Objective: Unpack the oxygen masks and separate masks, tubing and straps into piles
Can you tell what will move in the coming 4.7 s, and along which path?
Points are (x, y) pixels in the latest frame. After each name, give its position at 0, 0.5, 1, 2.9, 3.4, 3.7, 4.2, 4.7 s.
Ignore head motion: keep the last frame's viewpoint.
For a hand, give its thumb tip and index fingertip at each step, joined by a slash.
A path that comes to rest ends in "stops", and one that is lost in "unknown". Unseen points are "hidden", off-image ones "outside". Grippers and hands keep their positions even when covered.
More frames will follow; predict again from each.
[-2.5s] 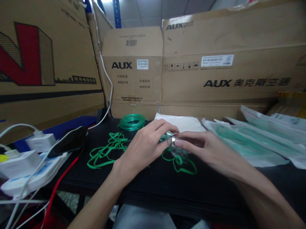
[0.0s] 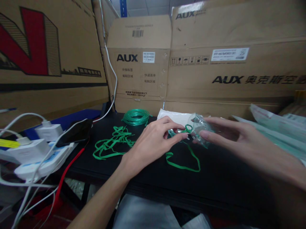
clear green oxygen mask: (201, 130) (203, 130) (227, 124) hidden hidden hidden (186, 134) (183, 132)
green elastic strap: (185, 153) (182, 156) (172, 156) (176, 163) (135, 130) (118, 134) (117, 142) (117, 142)
metal nose clip: (195, 120) (197, 119) (226, 110) hidden hidden hidden (178, 133) (180, 126)
left hand: (186, 136)/(186, 131) (184, 133)/(185, 137) (180, 131)/(179, 136) (169, 198)/(168, 191) (140, 108)/(134, 110) (122, 113)/(115, 118) (167, 124)/(160, 134) (181, 122)/(182, 132)
right hand: (197, 133)/(190, 124) (200, 137)/(192, 124) (228, 134)/(227, 118) unknown

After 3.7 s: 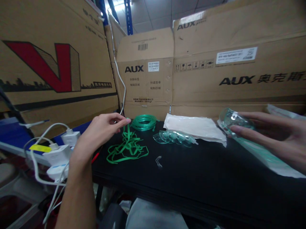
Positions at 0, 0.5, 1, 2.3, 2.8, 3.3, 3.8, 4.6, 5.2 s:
clear green oxygen mask: hidden (194, 139) (190, 137) (198, 137) (199, 139) (207, 146) (208, 147) (211, 148) (211, 149)
green elastic strap: (128, 140) (128, 148) (128, 148) (128, 148) (128, 148) hidden hidden hidden hidden
metal nose clip: hidden (186, 138) (187, 131) (194, 126) (195, 126) (198, 133) (193, 137) (198, 135) (198, 137)
left hand: (131, 120)/(125, 125) (173, 130)/(167, 139) (186, 128)/(189, 138) (197, 133)/(196, 135) (198, 133)/(197, 135) (201, 140)/(197, 132) (201, 144)/(198, 133) (203, 143)/(200, 132) (205, 147)/(198, 134)

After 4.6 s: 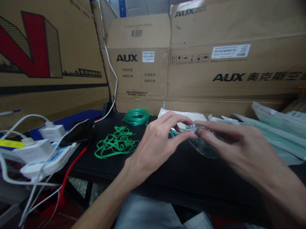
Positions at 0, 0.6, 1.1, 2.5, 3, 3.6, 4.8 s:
clear green oxygen mask: (203, 141) (203, 142) (204, 143) (212, 141) (216, 143) (215, 147) hidden
metal nose clip: (191, 128) (192, 131) (192, 131) (198, 129) (194, 133) (191, 138) (151, 155)
left hand: (196, 137)/(193, 125) (198, 140)/(192, 127) (199, 139)/(193, 129) (200, 140)/(202, 125) (197, 144)/(203, 124) (194, 148)/(200, 133) (161, 163)/(158, 159)
right hand: (198, 131)/(186, 125) (199, 132)/(186, 127) (202, 134)/(187, 130) (202, 124)/(189, 131) (199, 146)/(199, 128) (197, 143)/(203, 136) unknown

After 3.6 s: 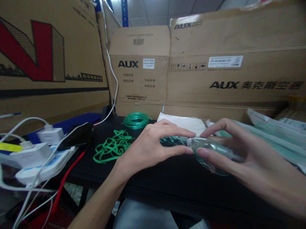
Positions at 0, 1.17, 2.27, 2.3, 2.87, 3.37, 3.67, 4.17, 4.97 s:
clear green oxygen mask: (213, 153) hidden (203, 130) (201, 131) (184, 136) (179, 138) stops
metal nose clip: (190, 143) (150, 160) stops
white and clear packaging pouch: hidden hidden hidden hidden hidden hidden hidden (300, 133) (273, 131)
left hand: (193, 154)/(198, 139) (161, 169)/(157, 164) (165, 156)/(165, 149) (168, 152)/(168, 146) (176, 136)/(178, 133) (175, 136)/(177, 133) (176, 135)/(177, 132) (176, 132)/(177, 128) (174, 130)/(176, 129)

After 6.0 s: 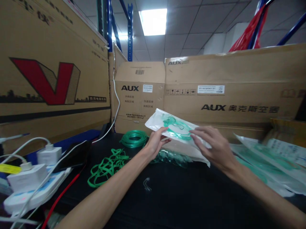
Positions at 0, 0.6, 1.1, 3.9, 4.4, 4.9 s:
white and clear packaging pouch: (177, 128) (176, 129) (179, 132) (182, 146) stops
coiled green tubing: (178, 129) (179, 129) (186, 135) (207, 207) (204, 201) (210, 201)
clear green oxygen mask: hidden (202, 140) hidden (188, 193) (188, 189) (179, 182)
green elastic strap: (171, 122) (178, 124) (186, 131) (201, 220) (202, 217) (200, 207)
left hand: (169, 128)/(169, 128) (169, 129)/(168, 130) (162, 125)/(164, 125) (197, 184)/(190, 179) (202, 190)/(193, 196) (185, 186)/(180, 184)
right hand: (194, 137)/(190, 135) (195, 136)/(196, 140) unknown

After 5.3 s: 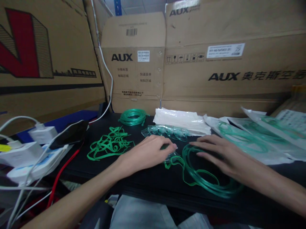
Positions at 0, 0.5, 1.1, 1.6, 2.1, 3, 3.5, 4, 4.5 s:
coiled green tubing: (212, 169) (212, 174) (210, 173) (229, 169) (188, 107) (133, 113) stops
clear green oxygen mask: (170, 155) hidden hidden (166, 156) (166, 156) (166, 156) (168, 156) (172, 139) (179, 131)
green elastic strap: (189, 172) (191, 177) (191, 177) (191, 177) (191, 177) (191, 177) (193, 178) (186, 166) (181, 151)
left hand: (177, 147)/(175, 153) (195, 159)/(182, 150) (196, 149)/(196, 145) (235, 140)/(217, 148) (181, 97)/(176, 105) (133, 107)/(129, 109) (160, 158)/(158, 150) (167, 133)/(169, 130) (179, 140)/(175, 139)
right hand: (200, 151)/(191, 145) (206, 154)/(209, 157) (206, 151)/(202, 149) unknown

